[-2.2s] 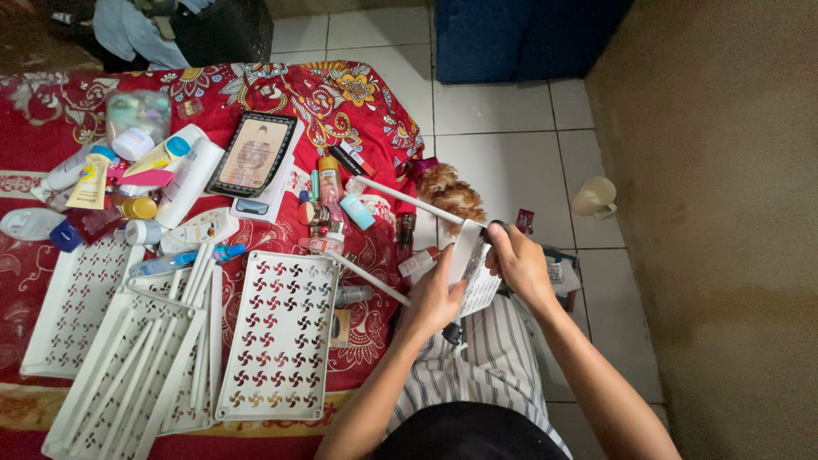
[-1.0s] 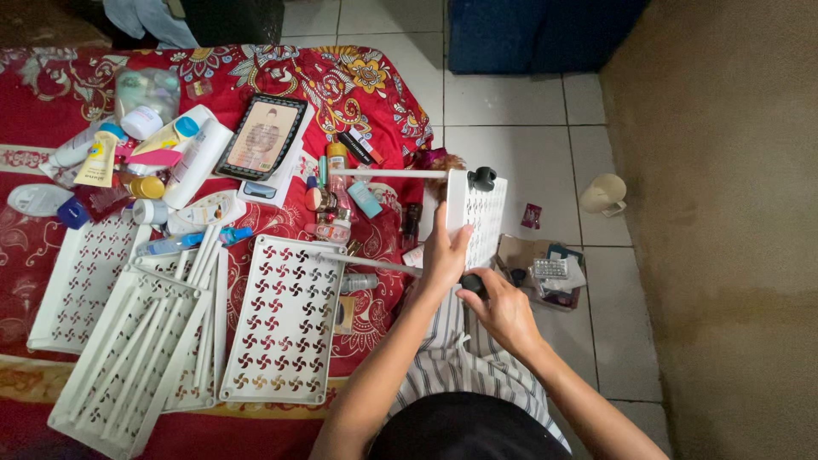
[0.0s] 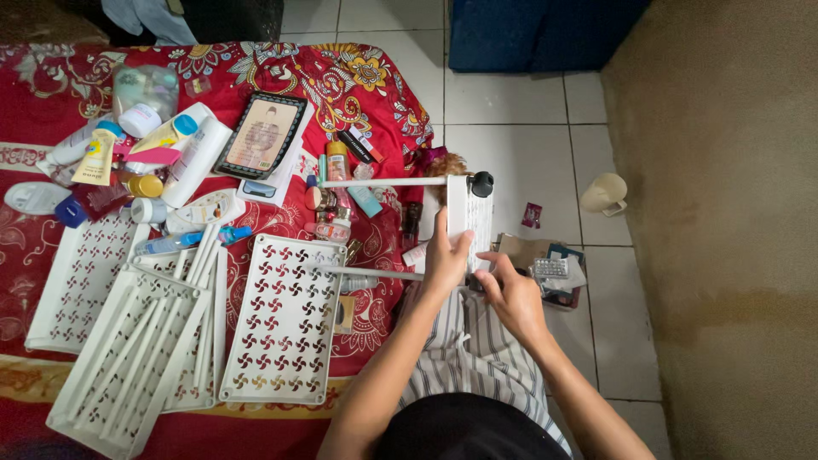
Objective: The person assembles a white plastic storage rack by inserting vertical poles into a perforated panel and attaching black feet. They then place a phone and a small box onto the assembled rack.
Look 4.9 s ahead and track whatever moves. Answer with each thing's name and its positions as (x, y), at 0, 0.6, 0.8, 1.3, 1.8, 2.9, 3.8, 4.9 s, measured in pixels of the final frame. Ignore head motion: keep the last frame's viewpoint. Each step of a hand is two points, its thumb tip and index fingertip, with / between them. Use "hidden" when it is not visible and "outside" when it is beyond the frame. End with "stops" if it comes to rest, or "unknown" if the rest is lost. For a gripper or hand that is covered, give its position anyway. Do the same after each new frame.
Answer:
white perforated tray with two poles: (468, 224) (481, 231) (483, 230) (478, 219) (479, 235) (468, 235) (466, 253) (477, 252)
black caster wheel: (481, 184) (478, 180) (480, 178) (490, 168) (493, 169) (492, 182) hidden (532, 183)
black caster wheel: (476, 281) (475, 277) (482, 264) (498, 238) (500, 223) (501, 212) (506, 184) hidden
black caster wheel: hidden hidden hidden hidden hidden hidden (501, 283) (504, 300)
left hand: (470, 233)/(451, 208) (467, 225)/(445, 198) (471, 221)/(449, 193) (457, 243)/(460, 226) (471, 286)/(461, 260) (466, 260)/(463, 255) (460, 262)/(460, 246) (486, 330)/(477, 309)
right hand: (479, 274)/(478, 259) (472, 290)/(485, 265) (470, 284)/(489, 257) (472, 268)/(492, 253) (468, 261)/(491, 250) (509, 293)/(509, 285) (484, 279)/(493, 276) (482, 300)/(503, 283)

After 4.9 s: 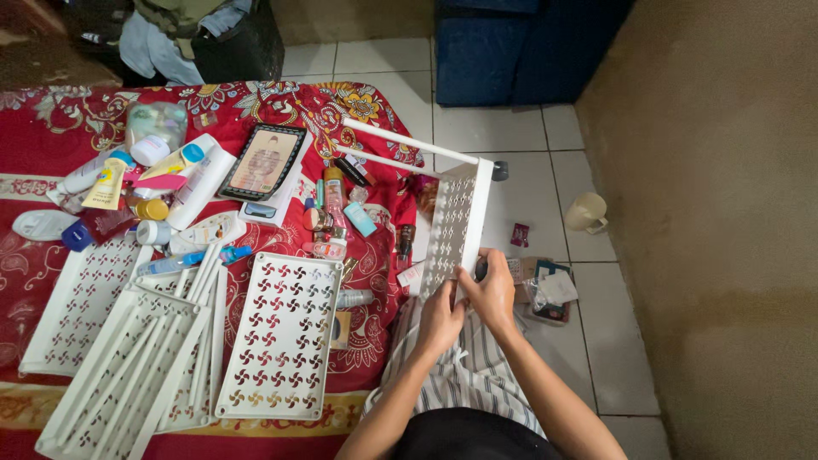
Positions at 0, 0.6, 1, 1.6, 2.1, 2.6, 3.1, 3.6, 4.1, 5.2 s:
white perforated tray with two poles: (456, 230) (470, 219) (466, 216) (464, 209) (462, 209) (465, 211) (459, 214) (460, 217) (467, 206) (471, 229)
black caster wheel: (500, 170) (521, 186) (508, 178) (500, 171) (498, 174) (497, 175) (485, 189) (487, 193) (500, 173) (488, 219)
black caster wheel: hidden (502, 143) (490, 136) (498, 131) (495, 133) (501, 140) (490, 149) (491, 152) (500, 133) (485, 165)
black caster wheel: (479, 268) (466, 286) (459, 295) (458, 296) (451, 299) (456, 292) (459, 290) (456, 298) (457, 292) (493, 246)
left hand: (465, 299)/(458, 282) (426, 258)/(438, 253) (428, 256)/(440, 250) (434, 254)/(445, 251) (431, 253)/(443, 248) (436, 257)/(447, 254) (436, 256)/(447, 256) (436, 255)/(448, 254) (435, 251)/(447, 248) (456, 242)/(466, 236)
right hand: (460, 268)/(478, 254) (457, 297)/(460, 273) (448, 306)/(458, 285) (445, 308)/(457, 284) (450, 314)/(449, 285) (457, 291)/(456, 282) (456, 297)/(458, 272) (455, 312)/(451, 289) (456, 291)/(454, 290) (461, 303)/(483, 271)

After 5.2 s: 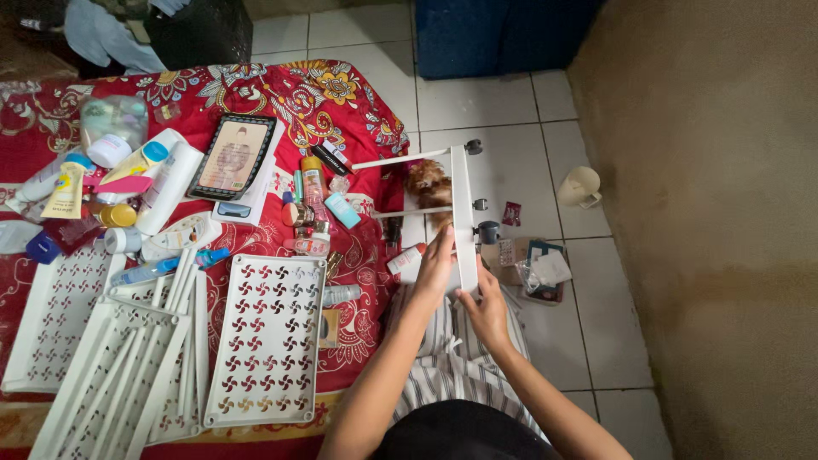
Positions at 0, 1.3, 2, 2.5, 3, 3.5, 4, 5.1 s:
white perforated tray with two poles: (463, 217) (464, 189) (457, 187) (445, 205) (443, 206) (458, 213) (463, 210) (473, 220)
black caster wheel: (481, 204) hidden (492, 177) (497, 193) (491, 194) (501, 230) (509, 254) (493, 253)
black caster wheel: (473, 147) (466, 130) (481, 114) (469, 114) (467, 113) (499, 146) (513, 164) hidden
black caster wheel: (487, 233) (492, 208) (466, 169) (437, 173) (446, 178) (468, 153) (473, 151) (518, 168)
black caster wheel: hidden hidden (510, 247) (483, 287) (477, 289) (467, 282) (455, 290) (476, 296)
left hand: (448, 232)/(458, 224) (468, 244)/(467, 236) (453, 239)/(451, 224) (435, 263)/(435, 236) (434, 267)/(435, 244) (427, 242)/(430, 236) (417, 240)/(432, 241) (458, 241)/(456, 239)
right hand: (458, 294)/(478, 259) (481, 296)/(483, 287) (500, 257)/(500, 243) (467, 298)/(473, 277) (465, 303)/(473, 275) (462, 302)/(468, 267) (451, 306)/(453, 274) (469, 306)/(477, 277)

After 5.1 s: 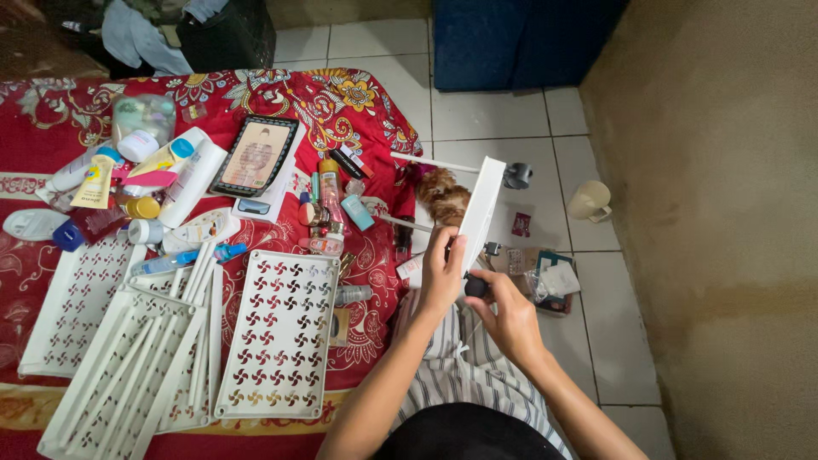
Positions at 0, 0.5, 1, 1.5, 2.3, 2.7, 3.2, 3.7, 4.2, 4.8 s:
white perforated tray with two poles: (476, 220) (475, 216) (485, 218) (464, 221) (462, 245) (444, 239) (444, 240) (441, 245) (430, 243) (456, 251)
black caster wheel: (518, 175) (522, 189) (547, 222) hidden hidden hidden hidden hidden hidden hidden
brown feather duster: (444, 197) (444, 197) (444, 197) (444, 197) (444, 197) (444, 197) (444, 197) (444, 197) (444, 197) (459, 201)
left hand: (462, 237)/(460, 236) (467, 247)/(463, 243) (485, 266)/(483, 261) (494, 292)/(488, 281) (399, 253)/(392, 239) (395, 249)/(384, 226) (406, 241)/(394, 216) (404, 253)/(391, 229) (400, 244)/(386, 219) (415, 266)/(401, 247)
right hand: (469, 295)/(477, 270) (493, 273)/(481, 282) (497, 272)/(492, 270) (505, 275)/(501, 270) (517, 255)/(513, 257) (496, 252)/(498, 248) (487, 260)/(492, 257) (490, 260)/(492, 248) (478, 266)/(478, 262) (503, 258)/(505, 251)

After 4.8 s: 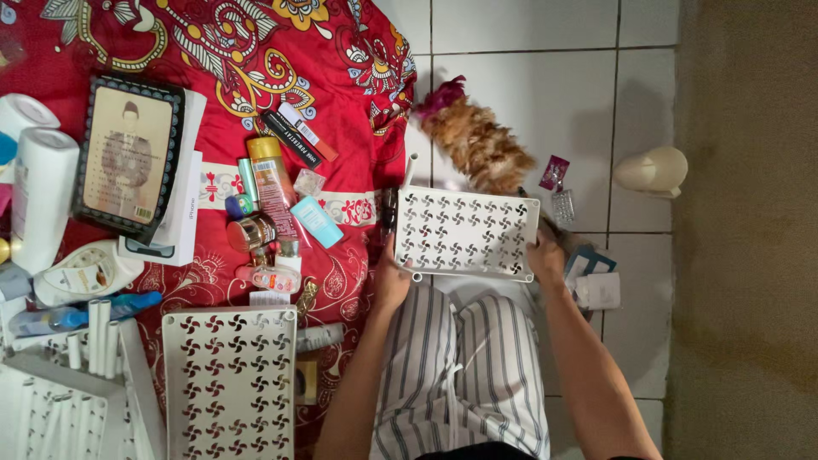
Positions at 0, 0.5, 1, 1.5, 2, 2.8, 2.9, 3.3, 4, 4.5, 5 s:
white perforated tray with two poles: (465, 234) (470, 236) (479, 234) (483, 230) (486, 231) (471, 225) (468, 229) (475, 240) (462, 235) stops
white plastic pole: hidden hidden hidden hidden hidden (531, 306) (540, 310) (542, 308) (584, 299) (578, 300) (574, 302)
left hand: (410, 260)/(391, 232) (409, 266)/(392, 238) (415, 266)/(409, 241) (430, 274)/(421, 269) (474, 265)/(473, 263) (461, 265)/(463, 263) (460, 266)/(461, 262) (504, 285)/(511, 270) (460, 276)/(463, 270) stops
right hand: (527, 240)/(530, 227) (532, 246)/(541, 232) (535, 257)/(553, 229) (524, 291)/(519, 285) (524, 288)/(530, 291) (556, 332)/(562, 326) (567, 330)/(570, 325) (593, 334)/(581, 326) (560, 294)/(560, 292) (558, 299)/(559, 292) (551, 298)/(555, 291)

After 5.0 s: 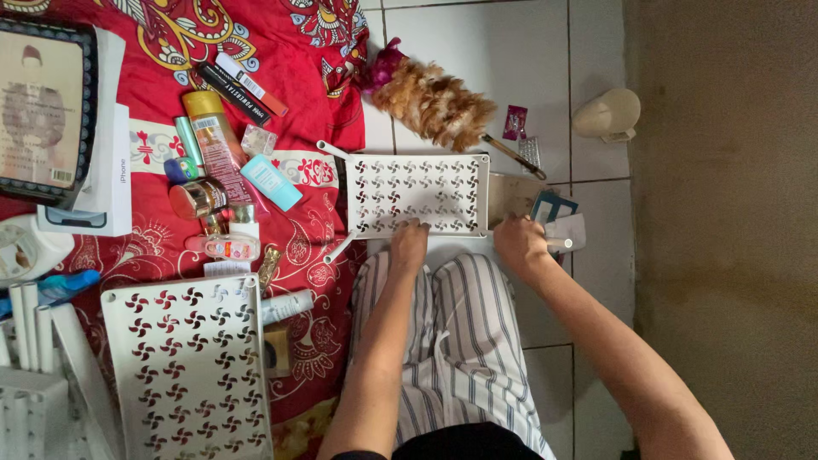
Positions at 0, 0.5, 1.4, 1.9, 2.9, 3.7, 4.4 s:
white plastic pole: (529, 239) (529, 236) (503, 245) (501, 249) (504, 247) (520, 241) (520, 241)
left hand: (423, 232)/(424, 229) (422, 232)/(426, 228) (420, 232)/(424, 228) (420, 232)/(423, 227) (420, 232)/(424, 227) (418, 229)/(423, 223) (405, 244)/(414, 237)
right hand: (507, 239)/(512, 233) (506, 240)/(510, 236) (481, 241)/(484, 232) (479, 242)/(481, 237) (478, 240)/(480, 235) (466, 266)/(466, 264) (503, 246)/(507, 235)

